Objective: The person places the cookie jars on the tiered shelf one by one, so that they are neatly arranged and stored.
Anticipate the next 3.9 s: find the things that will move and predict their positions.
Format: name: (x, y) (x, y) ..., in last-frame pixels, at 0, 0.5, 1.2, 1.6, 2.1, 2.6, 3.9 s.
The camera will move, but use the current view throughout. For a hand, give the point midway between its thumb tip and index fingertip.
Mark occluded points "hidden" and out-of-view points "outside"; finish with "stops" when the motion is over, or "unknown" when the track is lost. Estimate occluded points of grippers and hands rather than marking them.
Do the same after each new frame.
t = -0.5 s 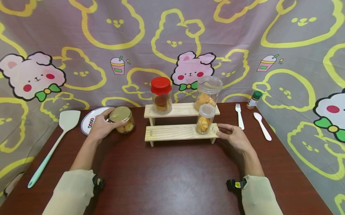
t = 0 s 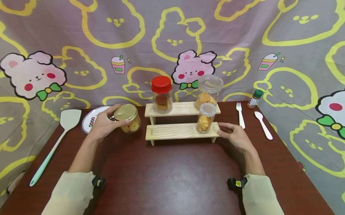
cookie jar with gold lid: (128, 118) (134, 123) (145, 124) (151, 124) (157, 125) (160, 124) (162, 125)
left hand: (124, 112) (131, 117) (142, 118) (149, 119) (156, 119) (159, 119) (161, 120)

